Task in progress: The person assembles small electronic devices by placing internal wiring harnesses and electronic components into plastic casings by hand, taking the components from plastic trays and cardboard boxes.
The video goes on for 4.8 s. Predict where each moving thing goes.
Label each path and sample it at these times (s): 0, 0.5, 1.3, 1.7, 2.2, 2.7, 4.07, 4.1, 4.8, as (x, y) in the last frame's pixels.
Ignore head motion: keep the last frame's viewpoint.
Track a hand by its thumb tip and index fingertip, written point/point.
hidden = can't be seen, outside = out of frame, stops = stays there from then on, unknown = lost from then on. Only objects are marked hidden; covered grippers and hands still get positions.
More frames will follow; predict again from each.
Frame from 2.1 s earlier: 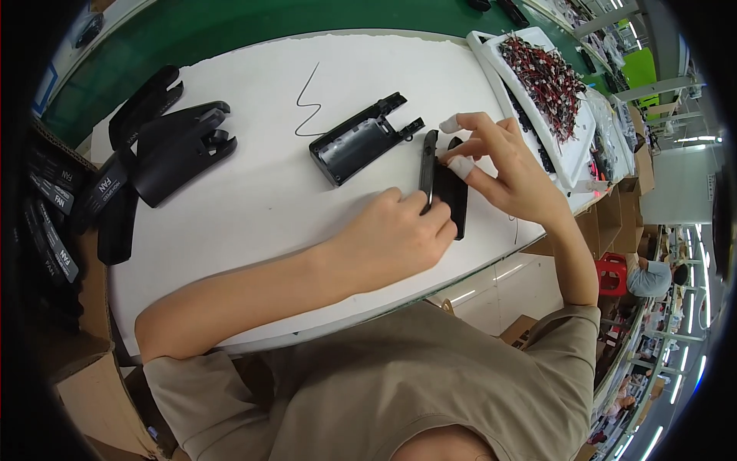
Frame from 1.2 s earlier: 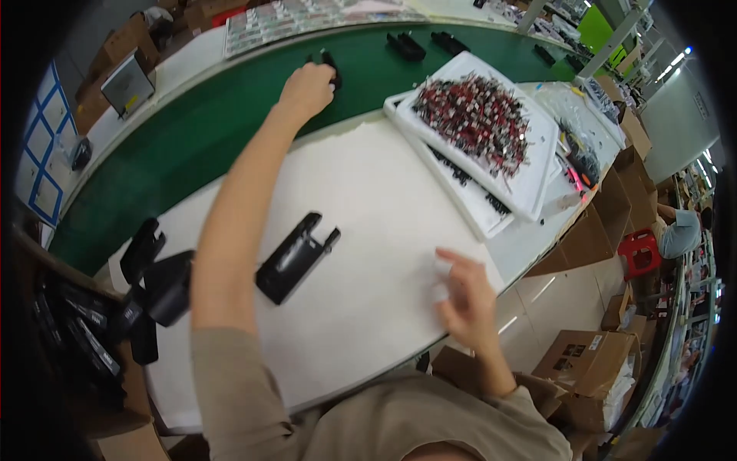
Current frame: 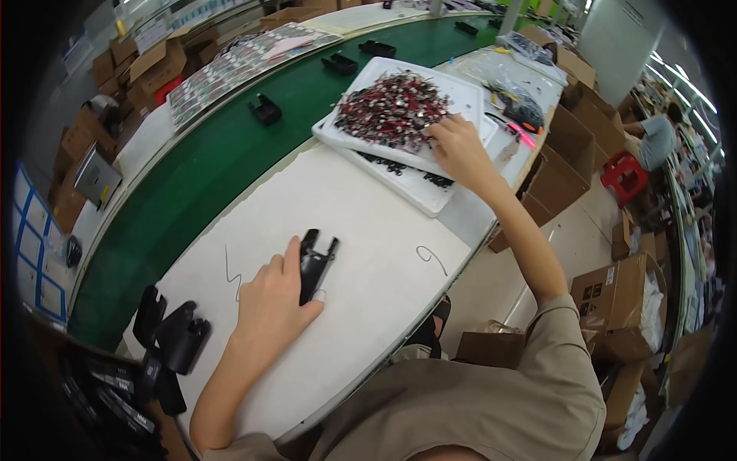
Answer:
black plastic casing: (311, 271) (313, 263) (315, 278) (317, 275) (323, 266) (324, 271) stops
small component with red wires: (432, 135) (396, 142) (363, 214) (355, 205) (366, 213) (363, 215) (334, 236) (334, 236) (327, 243)
left hand: (314, 303)/(296, 240) (322, 294)/(306, 240) (345, 311)/(309, 260) (348, 311)/(313, 272) (342, 299)/(315, 258) (345, 303)/(316, 258) (361, 302)/(330, 259) stops
right hand: (438, 144)/(430, 134) (406, 155)/(402, 147) (375, 207)/(374, 202) (359, 212)/(358, 207) (388, 234)/(381, 209) (373, 220)/(369, 210) (339, 241)/(339, 227) (340, 241)/(339, 228) (359, 239)/(330, 223)

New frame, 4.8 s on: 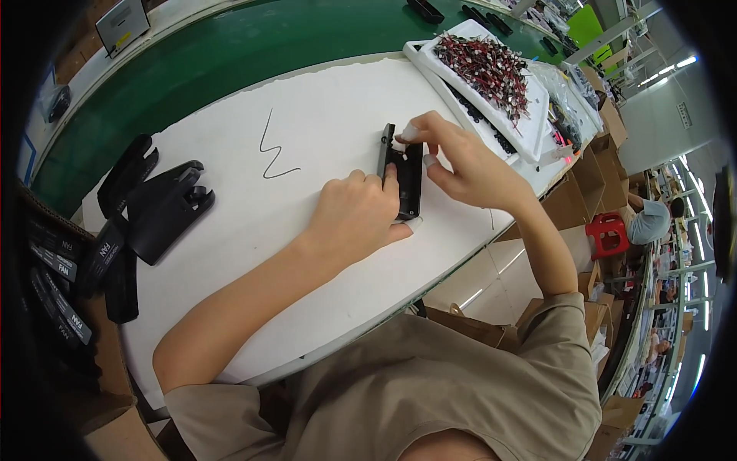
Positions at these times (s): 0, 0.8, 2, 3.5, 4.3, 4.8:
black plastic casing: (402, 176) (397, 179) (447, 9) stops
black plastic casing: (168, 220) (168, 220) (174, 211) (422, 154) (414, 178) (414, 181)
small component with red wires: hidden hidden (426, 136) (438, 145) (420, 151) (416, 154)
left hand: (398, 229)/(383, 171) (386, 231)/(377, 170) (181, 212)/(155, 174) (401, 184)/(402, 175) (393, 224)/(388, 189) (402, 227)/(399, 188)
right hand: (434, 160)/(417, 129) (413, 148)/(389, 128) (436, 148)/(436, 140) (454, 152)/(454, 144) (431, 159)/(436, 150) (425, 164)/(429, 151)

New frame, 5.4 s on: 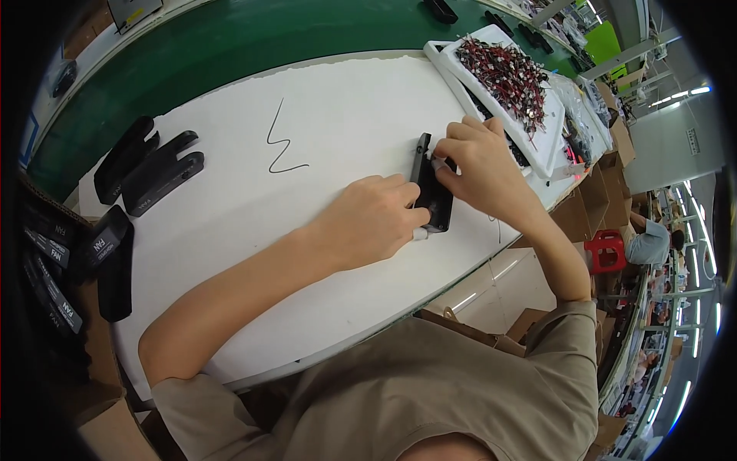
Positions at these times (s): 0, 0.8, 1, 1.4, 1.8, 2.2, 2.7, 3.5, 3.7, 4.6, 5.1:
black plastic casing: (432, 190) (433, 79) (402, 16) (474, 9) stops
black plastic casing: (162, 180) (162, 180) (162, 180) (162, 180) (161, 175) (296, 137) (379, 141) (391, 158) (391, 159) (393, 154) (417, 163)
small component with red wires: hidden hidden hidden hidden hidden (531, 122) (439, 129) (406, 125) (394, 133) (388, 130) (396, 133)
left hand: (401, 227)/(421, 217) (398, 126)/(408, 117) (383, 39)/(388, 36) (352, 27)/outside (146, 230)/(133, 173) (247, 186)/(243, 125) (339, 106)/(365, 129) (370, 210)/(373, 154) (379, 208)/(374, 158) (373, 201)/(371, 154) (353, 150)/(374, 127)
right hand: (445, 166)/(444, 163) (496, 171)/(500, 142) (452, 231)/(453, 206) (458, 235)/(462, 214) (541, 150)/(544, 136) (533, 133)/(533, 119) (456, 136)/(453, 112) (420, 117)/(416, 115) (415, 121)/(409, 118) (404, 133)/(406, 125) (400, 145)/(401, 135)

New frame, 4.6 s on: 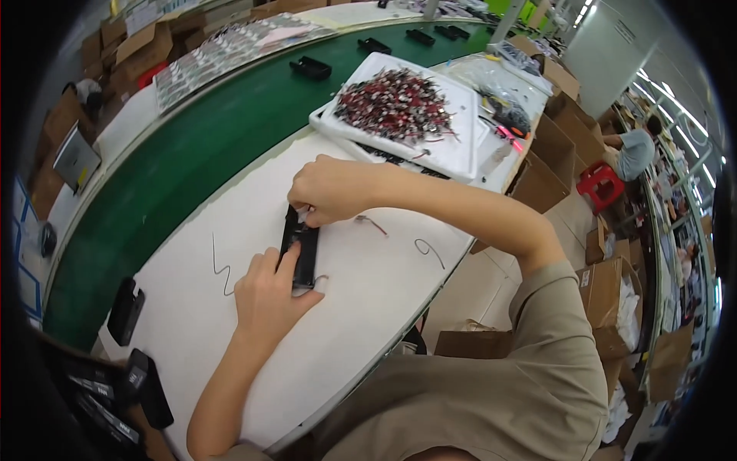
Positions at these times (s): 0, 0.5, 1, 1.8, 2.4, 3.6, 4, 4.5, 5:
black plastic casing: (301, 248) (309, 262) (300, 253) (297, 247) (301, 247) (300, 248) (301, 250) (286, 195) (255, 99)
left hand: (314, 283)/(293, 249) (270, 258)/(275, 236) (277, 246)/(271, 211) (322, 288)/(312, 252) (326, 285)/(312, 256) (326, 286)/(313, 251) (326, 289)/(313, 262) (308, 233)/(294, 208) (254, 111)/(249, 89)
right hand: (313, 217)/(314, 208) (298, 241)/(299, 230) (300, 217)/(298, 207) (306, 217)/(311, 210) (311, 220)/(315, 210) (316, 218)/(316, 212) (318, 222)/(319, 216) (331, 177)/(328, 158) (394, 236)/(387, 210)

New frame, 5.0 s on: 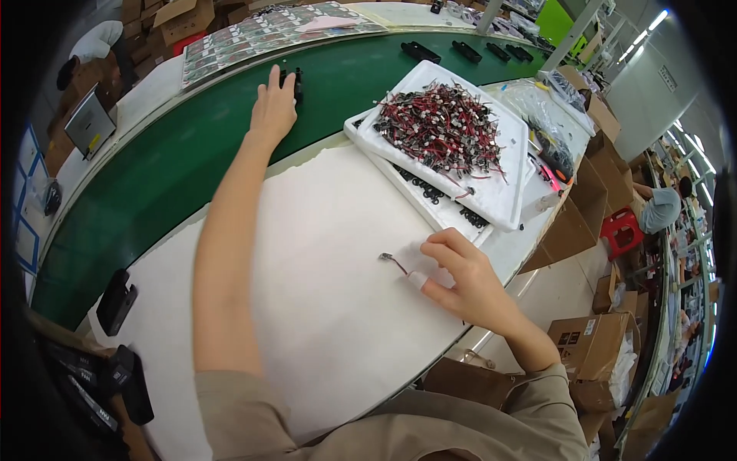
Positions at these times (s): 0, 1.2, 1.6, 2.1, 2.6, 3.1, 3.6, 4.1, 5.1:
black plastic casing: (290, 89) (401, 67) stops
black plastic casing: (116, 302) (279, 224) (306, 250) (309, 254) (315, 253) (315, 253) (290, 168) (275, 90) (317, 96)
black plastic casing: (119, 369) (119, 369) (119, 369) (119, 369) (119, 369) (119, 369) (119, 369) (119, 369) (132, 345)
black plastic casing: (136, 395) (136, 395) (136, 395) (136, 395) (136, 395) (136, 395) (136, 395) (136, 395) (152, 408)
small component with red wires: (393, 260) (345, 178) (338, 209) (340, 213) (340, 214) (327, 209) hidden hidden hidden
left hand: (288, 102)/(286, 77) (283, 247)/(272, 194) (318, 273)/(300, 222) (321, 275)/(305, 230) (321, 277)/(309, 226) (327, 275)/(307, 229) (296, 190)/(279, 147) (281, 107)/(246, 103) (122, 343)/(125, 325)
right hand: (422, 279)/(420, 249) (354, 182)/(341, 159) (343, 210)/(344, 171) (344, 212)/(355, 180) (340, 212)/(351, 185) (334, 210)/(342, 185) (357, 175)/(373, 142) (354, 201)/(353, 184) (488, 173)/(483, 157)

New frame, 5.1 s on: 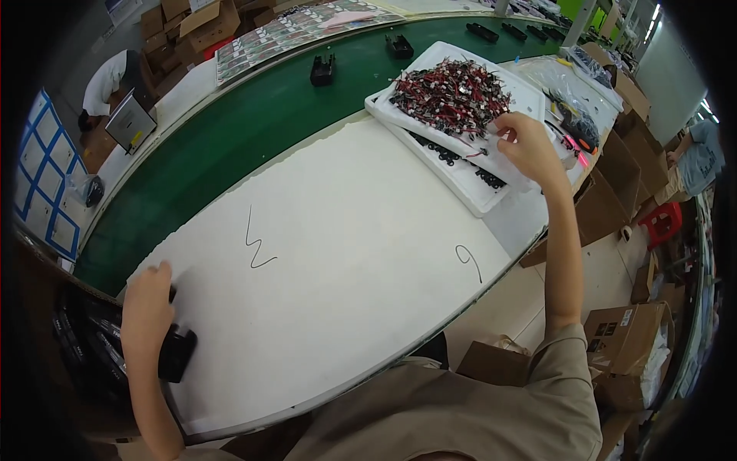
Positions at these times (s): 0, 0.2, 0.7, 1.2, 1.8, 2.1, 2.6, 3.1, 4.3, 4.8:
black plastic casing: (168, 296) (256, 232) (329, 221) (354, 215) (346, 214) (351, 215) (352, 214) (354, 216) (352, 218) (343, 177)
small component with red wires: hidden hidden (488, 135) (500, 128) (381, 173) (379, 191) (360, 197) (363, 196) (361, 196) hidden
left hand: (159, 297)/(165, 280) (244, 213)/(263, 194) (332, 202)/(321, 167) (343, 230)/(370, 203) (360, 257)/(368, 221) (365, 254)/(373, 218) (366, 247)/(373, 225) (373, 253)/(378, 221) (372, 251)/(376, 225) (359, 201)/(368, 175)
right hand: (506, 140)/(500, 125) (495, 146)/(492, 128) (495, 142)/(494, 118) (504, 135)/(499, 117) (398, 175)/(373, 169) (397, 188)/(370, 169) (372, 189)/(345, 157) (371, 190)/(351, 157) (370, 195)/(355, 169) (386, 160)/(392, 122)

